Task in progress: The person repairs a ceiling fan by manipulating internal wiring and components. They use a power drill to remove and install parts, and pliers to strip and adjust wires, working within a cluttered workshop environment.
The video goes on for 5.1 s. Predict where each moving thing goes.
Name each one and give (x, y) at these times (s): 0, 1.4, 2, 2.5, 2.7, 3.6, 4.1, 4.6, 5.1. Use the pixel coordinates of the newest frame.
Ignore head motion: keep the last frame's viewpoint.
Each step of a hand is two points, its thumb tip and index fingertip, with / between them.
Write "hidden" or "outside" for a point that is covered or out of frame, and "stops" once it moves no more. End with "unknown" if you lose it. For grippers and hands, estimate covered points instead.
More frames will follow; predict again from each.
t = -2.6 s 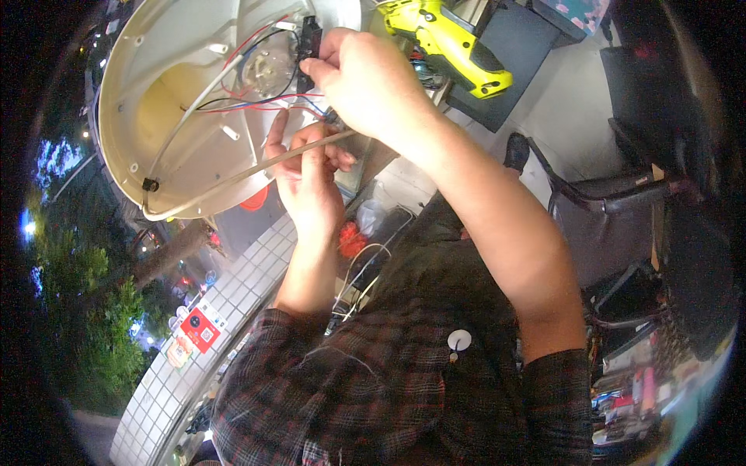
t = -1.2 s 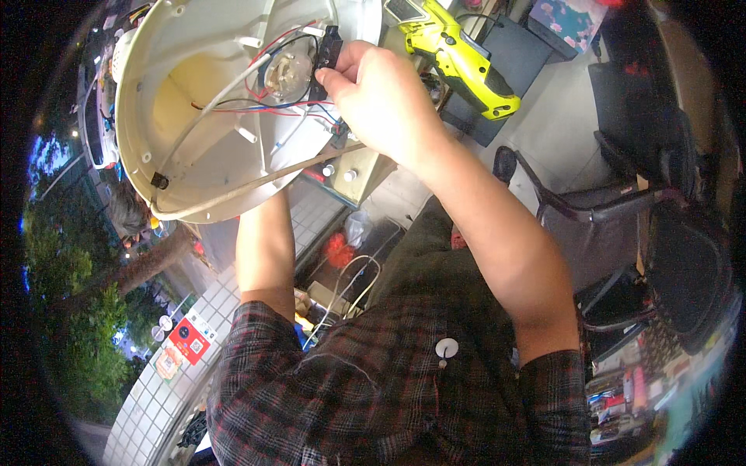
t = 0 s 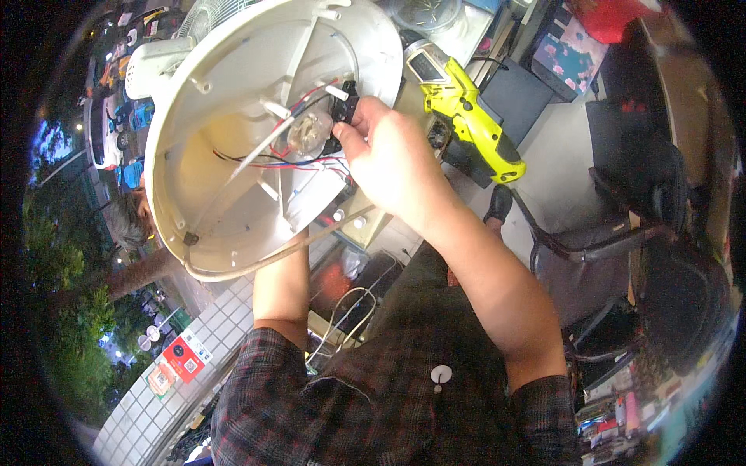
white electric fan: hidden hidden hidden hidden hidden (278, 188) (280, 182) (282, 172) (330, 129)
black switch block with white buttons: (344, 112) (347, 111) (348, 107) hidden hidden (363, 91) stops
right hand: (340, 131)/(354, 132) (345, 131)/(355, 132) (343, 121)/(354, 132) (349, 110)/(353, 124) (354, 108)/(359, 126) (360, 107)/(369, 111) (354, 104)/(366, 108) (361, 101)/(378, 114) (355, 103)/(373, 108)

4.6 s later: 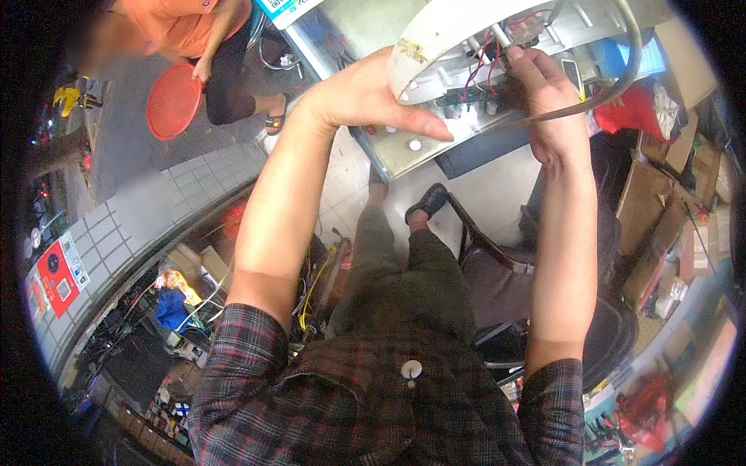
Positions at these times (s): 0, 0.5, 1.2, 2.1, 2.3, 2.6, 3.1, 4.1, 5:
white electric fan: (460, 35) (443, 41) (427, 42) (429, 48) (433, 46) (396, 36) (403, 24) outside outside
black switch block with white buttons: (522, 42) (517, 40) (513, 39) (520, 46) (517, 48) (517, 46) (555, 101) (529, 245) (532, 251)
left hand: (431, 140)/(446, 83) (413, 57)/(417, 22) (404, 68)/(408, 39) (399, 72)/(410, 40) (421, 96)/(426, 47) (405, 80)/(399, 61) (416, 97)/(394, 60) (506, 247)/(512, 223) (520, 241)/(516, 241)
right hand: (513, 49)/(505, 66) (508, 45)/(499, 58) (505, 44)/(495, 58) (516, 48)/(502, 60) (512, 47)/(497, 57) (512, 48)/(500, 58) (562, 108)/(548, 104) (556, 258)/(549, 231) (562, 250)/(544, 238)

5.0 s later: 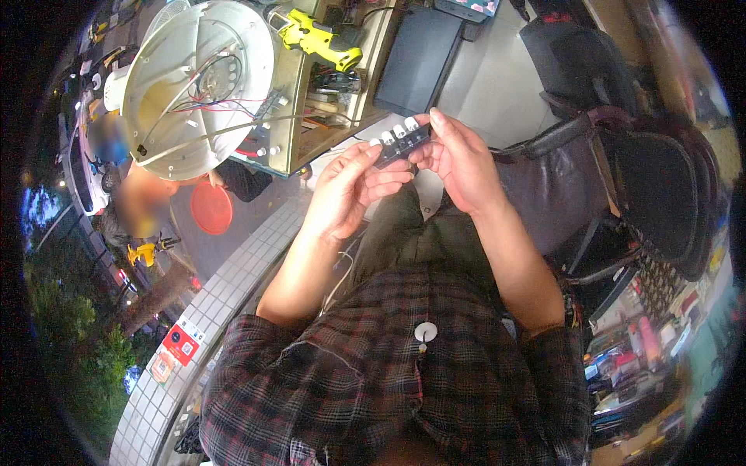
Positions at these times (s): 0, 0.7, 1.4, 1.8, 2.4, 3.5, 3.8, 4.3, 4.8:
black switch block with white buttons: (402, 142) (390, 155) (319, 178) (314, 182) (314, 187) (305, 192) (307, 190) (308, 187) (314, 180)
left hand: (368, 147)/(383, 146) (362, 153)/(383, 152) (332, 181)/(311, 157) (325, 187)/(300, 158) (319, 196)/(300, 172) (320, 201)/(303, 183) (322, 197)/(305, 180) (315, 201)/(305, 172) (318, 197)/(314, 174)
right hand: (441, 115)/(414, 120) (417, 125)/(403, 128) (341, 179)/(335, 151) (331, 184)/(322, 159) (331, 195)/(318, 173) (320, 202)/(316, 192) (325, 199)/(313, 187) (329, 199)/(319, 179) (330, 196)/(335, 178)

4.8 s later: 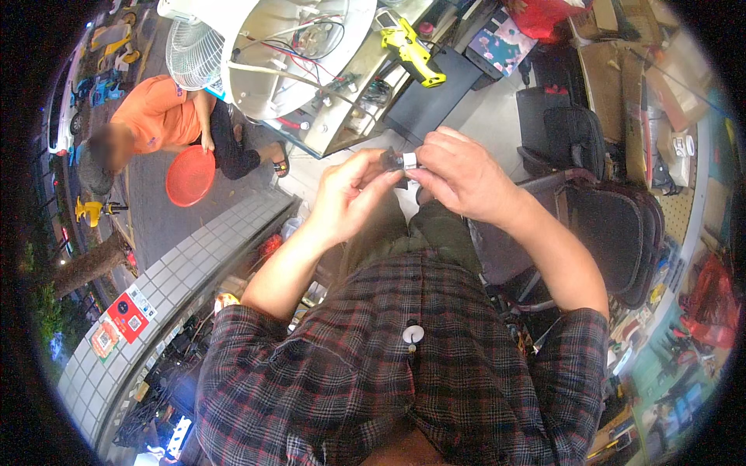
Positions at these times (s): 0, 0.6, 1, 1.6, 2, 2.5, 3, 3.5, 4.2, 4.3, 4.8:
black switch block with white buttons: (400, 162) (408, 177) (411, 178) (399, 147) (392, 148) (392, 148) (403, 163) (399, 163) (412, 179) stops
left hand: (394, 177)/(395, 157) (399, 179)/(405, 150) (406, 184)/(411, 152) (384, 156)/(389, 135) (386, 156)/(385, 130) (388, 159)/(384, 132) (409, 182)/(392, 121) (409, 187)/(387, 118) (399, 184)/(369, 137) stops
right hand: (415, 178)/(426, 165) (424, 178)/(433, 171) (426, 182)/(436, 177) (420, 165)/(419, 149) (411, 161)/(411, 140) (411, 161)/(416, 135) (417, 171)/(427, 137) (416, 170)/(424, 136) (409, 172)/(406, 141) (402, 176)/(401, 141) (396, 176)/(392, 141)

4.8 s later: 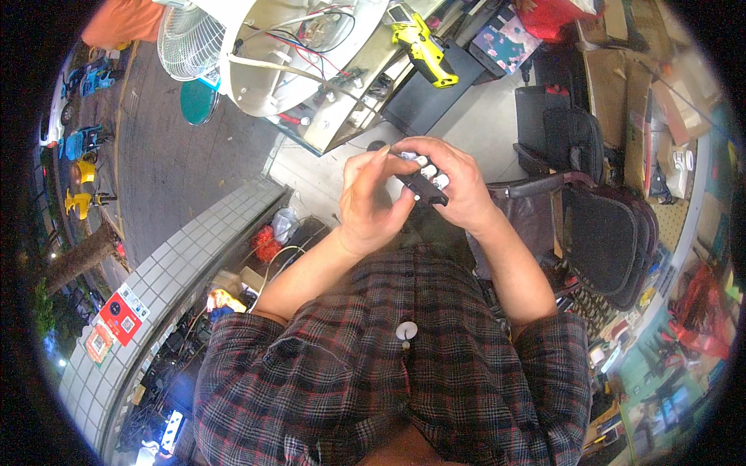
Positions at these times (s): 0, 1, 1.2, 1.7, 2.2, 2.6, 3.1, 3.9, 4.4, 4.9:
black switch block with white buttons: (422, 181) (425, 175) (414, 167) (366, 131) (366, 126) (365, 135) (377, 150) (443, 137) (404, 166) (385, 177)
yellow-green cordless drill: (422, 47) (422, 47) (422, 47) (422, 47) (415, 39) (423, 49) (481, 173) (537, 190) (637, 101) outside
left hand: (405, 188)/(384, 145) (412, 185)/(391, 160) (399, 178)/(400, 147) (368, 139)/(362, 123) (366, 133)/(358, 108) (351, 132)/(364, 101) (375, 131)/(392, 115) (445, 92)/(451, 91) (398, 132)/(417, 140) (385, 146)/(392, 143)
right hand: (406, 182)/(404, 146) (408, 180)/(398, 142) (412, 168)/(406, 138) (430, 135)/(429, 112) (413, 66)/(443, 36) (423, 78)/(450, 46) (477, 204)/(494, 170) (568, 256)/(568, 203) (662, 140)/(657, 89) outside

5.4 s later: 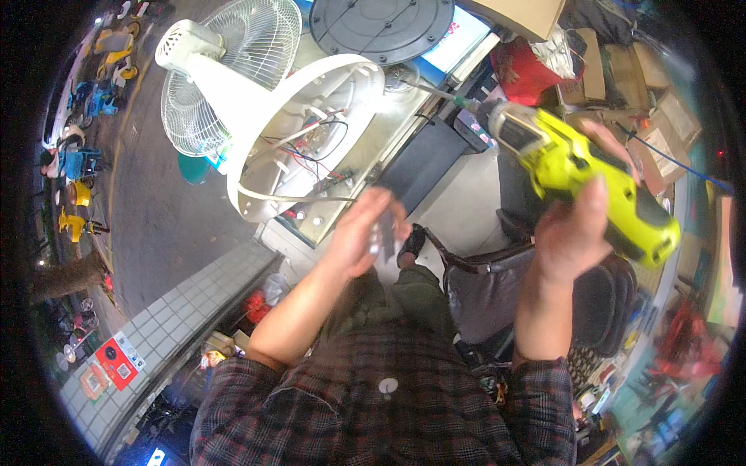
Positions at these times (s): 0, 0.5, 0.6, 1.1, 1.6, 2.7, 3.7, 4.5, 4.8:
black switch block with white buttons: (384, 233) (403, 185) (406, 188) (400, 202) (393, 208) (368, 220) (379, 226) (365, 170) (365, 175)
yellow-green cordless drill: (574, 172) (591, 283) (591, 288) (582, 302) (574, 299) (461, 318) (478, 308) (477, 302) (477, 301)
left hand: (385, 196)/(396, 194) (384, 140)/(408, 133) (388, 144)/(408, 138) (388, 154)/(407, 161) (394, 165)/(408, 171) (380, 179)/(393, 176) (369, 218)/(383, 203) (349, 170)/(363, 165) (366, 181)/(373, 170)
right hand: (593, 181)/(606, 137) (625, 311)/(623, 260) (622, 313)/(620, 264) (611, 316)/(609, 277) (601, 312)/(596, 274) (464, 350)/(477, 316) (471, 340)/(488, 308) stops

